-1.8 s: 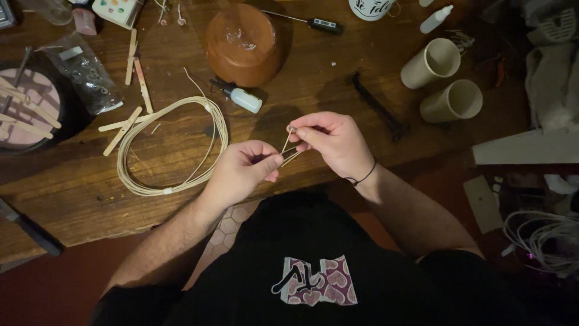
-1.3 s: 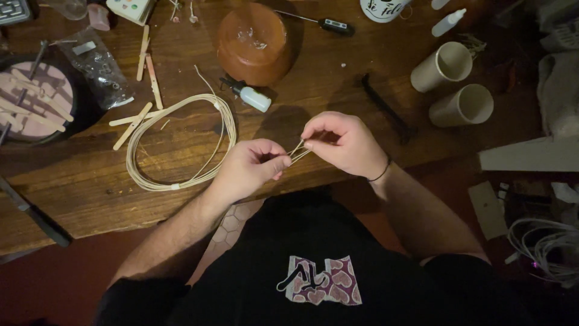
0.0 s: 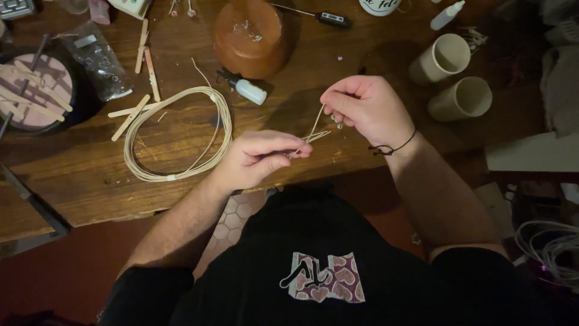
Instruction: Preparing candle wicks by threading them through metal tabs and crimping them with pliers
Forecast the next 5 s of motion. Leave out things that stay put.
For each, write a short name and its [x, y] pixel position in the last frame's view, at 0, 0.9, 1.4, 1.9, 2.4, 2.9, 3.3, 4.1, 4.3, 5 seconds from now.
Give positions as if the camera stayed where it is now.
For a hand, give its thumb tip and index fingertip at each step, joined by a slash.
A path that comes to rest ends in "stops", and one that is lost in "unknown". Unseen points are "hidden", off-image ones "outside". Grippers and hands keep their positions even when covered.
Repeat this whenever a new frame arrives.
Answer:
orange and blue pliers: hidden [494, 64] [496, 79] [500, 100] [333, 150] [328, 153] [325, 157] [321, 158] [325, 154] [374, 130]
cut candle wick: [316, 123] [389, 113] [396, 109] [332, 107] [314, 117] [317, 121] [324, 119] [323, 118] [329, 111] [342, 171]
small metal wick tab: [295, 154] [366, 159] [380, 156] [333, 148] [311, 159] [308, 163] [311, 163] [309, 158] [310, 151] hidden
left hand: [294, 163]/[305, 145] [368, 161]/[370, 155] [383, 158]/[382, 149] [335, 154]/[337, 141] [317, 163]/[323, 151] [311, 167]/[318, 156] [315, 165]/[322, 155] [314, 159]/[319, 151] [311, 151]/[318, 144] [330, 199]/[333, 202]
right hand: [327, 97]/[322, 99] [480, 63]/[519, 67] [487, 58]/[513, 65] [517, 101]/[489, 97] [332, 159]/[322, 145] [327, 162]/[317, 151] [324, 165]/[321, 152] [316, 169]/[321, 152] [318, 168]/[311, 141] [349, 144]/[361, 128]

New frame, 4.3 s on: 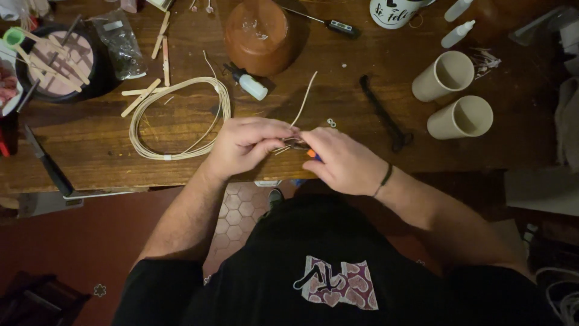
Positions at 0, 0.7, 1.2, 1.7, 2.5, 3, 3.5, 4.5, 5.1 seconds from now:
orange and blue pliers: [310, 152] [365, 135] [383, 125] [348, 130] [354, 112] [348, 113] [341, 110] [357, 90] [336, 145]
cut candle wick: [303, 103] [320, 167] [315, 138] [299, 115] stops
cut candle wick: hidden [296, 139] [296, 139] [296, 139] [302, 127] [304, 128] [310, 124] [324, 110] [299, 93]
small metal wick tab: [329, 120] [329, 120] [329, 120] [330, 121] [332, 122] [321, 121] [317, 114] [308, 139] [295, 135]
left hand: [287, 142]/[294, 136] [302, 192]/[307, 197] [284, 163]/[286, 171] [269, 134]/[273, 128] [283, 141]/[277, 137] [286, 141]/[281, 137] [305, 140]/[309, 110] [311, 151]/[317, 131] [298, 137]/[307, 119]
right hand: [300, 164]/[297, 137] [335, 146]/[350, 132] [351, 125]/[371, 116] [340, 132]/[344, 122] [332, 114]/[333, 111] [327, 114]/[326, 112] [318, 108]/[319, 106] [335, 85]/[336, 88] [329, 150]/[320, 136]

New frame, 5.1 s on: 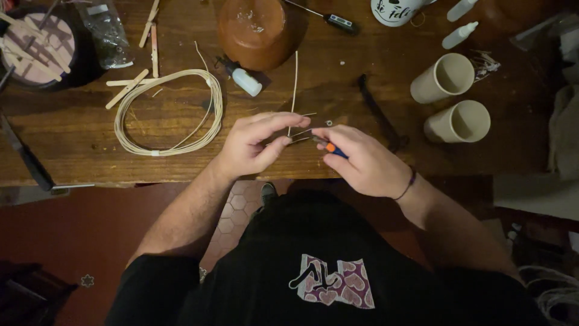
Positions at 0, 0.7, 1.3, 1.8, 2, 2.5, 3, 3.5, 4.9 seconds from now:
orange and blue pliers: [331, 148] [317, 148] [313, 156] [351, 141] [355, 144] [349, 153] [347, 145] [322, 119] [343, 113]
cut candle wick: [294, 93] [315, 96] [316, 106] [321, 123] [313, 166] [301, 171] [298, 158] [286, 123] [286, 123]
small metal wick tab: [289, 137] [297, 138] [295, 145] hidden hidden hidden [276, 167] [262, 132] hidden
left hand: [291, 139]/[302, 120] [297, 142]/[312, 128] [296, 147]/[312, 135] [287, 161]/[304, 158] [286, 189]/[297, 195] [273, 188]/[283, 197] [263, 172]/[277, 180] [247, 136]/[250, 125] [262, 149]/[259, 143]
right hand: [324, 153]/[315, 138] [311, 154]/[319, 152] [304, 162]/[316, 160] [338, 147]/[332, 137] [331, 146]/[329, 143] [324, 160]/[326, 157] [325, 145]/[328, 147] [309, 117]/[314, 111] [324, 117]/[322, 112]

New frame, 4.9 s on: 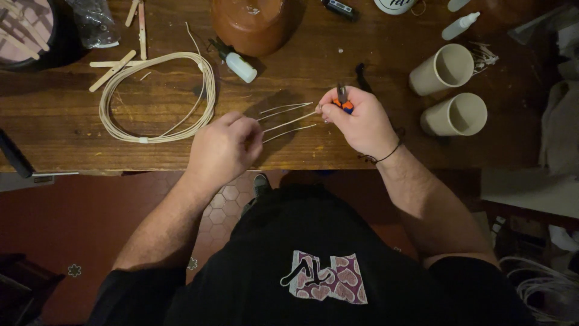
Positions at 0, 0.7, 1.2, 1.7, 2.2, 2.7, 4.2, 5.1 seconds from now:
orange and blue pliers: [343, 103] [333, 106] [331, 90] [331, 93] [343, 89] [343, 93] [309, 137] [344, 132]
cut candle wick: [289, 122] [288, 124] [301, 99] [302, 108] [306, 112] [311, 113] [307, 92] [305, 156]
small metal wick tab: [318, 110] [305, 115] [308, 95] [299, 111] [289, 129] [295, 138] [287, 131] hidden
left hand: [259, 138]/[256, 132] [273, 138]/[269, 132] [298, 109]/[302, 89] [291, 122]/[307, 91] [291, 135]/[298, 113] [300, 147]/[311, 133] [290, 134]/[301, 125] [281, 173]/[295, 173]
right hand: [323, 107]/[321, 101] [309, 111]/[307, 105] [312, 93]/[313, 88] [312, 97]/[312, 92] [320, 95]/[321, 90] [323, 99]/[320, 93] [301, 146]/[305, 135] [317, 139]/[318, 139]

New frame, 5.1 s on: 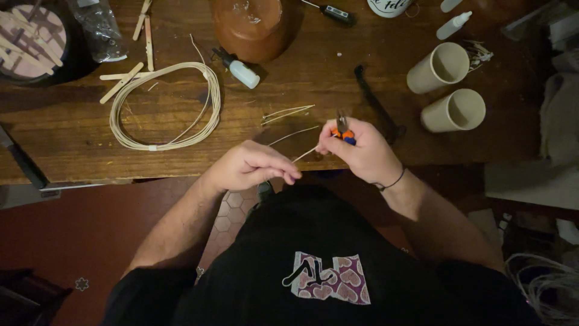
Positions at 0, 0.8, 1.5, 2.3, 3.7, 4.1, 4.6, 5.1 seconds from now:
orange and blue pliers: [343, 133] [338, 128] [344, 120] [356, 116] [350, 102] [352, 73] stops
cut candle wick: [306, 154] [281, 133] [287, 116] stops
cut candle wick: [292, 134] [292, 134] [295, 133] [304, 130] [307, 128] [314, 107] stops
small metal wick tab: hidden hidden hidden [333, 120] [323, 115] [306, 136] [298, 141] [297, 145]
left hand: [284, 175]/[298, 174] [257, 147]/[261, 147] [269, 150]/[262, 151] [275, 149]/[274, 149] [292, 151]/[289, 142] [304, 142]/[309, 129] [299, 143]/[303, 137] [301, 151]/[305, 136]
right hand: [317, 141]/[318, 141] [334, 128]/[332, 118] [332, 123]/[333, 113] [335, 123]/[335, 112] [324, 108]/[328, 95] [332, 81]/[328, 70] [333, 80]/[331, 72] [328, 81]/[326, 73]

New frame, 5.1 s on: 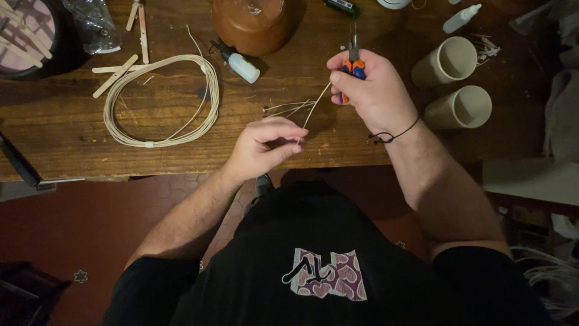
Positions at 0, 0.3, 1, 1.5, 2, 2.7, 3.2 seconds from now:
orange and blue pliers: [353, 67] [362, 77] [314, 139] [313, 142] [309, 143] [334, 131] [339, 126]
cut candle wick: [315, 107] [300, 97] [304, 97] [308, 97] [307, 99] [284, 127] [293, 166]
small metal wick tab: [299, 142] [289, 139] [292, 140] [292, 139] [287, 137] hidden hidden
left hand: [303, 148]/[307, 134] [295, 142]/[300, 123] [296, 143]/[303, 127] [296, 144]/[305, 128] [292, 143]/[300, 126] [275, 169]/[279, 162] [262, 190]/[266, 188]
right hand: [331, 76]/[330, 67] [341, 84]/[332, 83] [301, 150]/[313, 136] [301, 152]/[319, 140] [296, 158]/[299, 120] [312, 139]/[330, 105] [321, 153]/[318, 151]

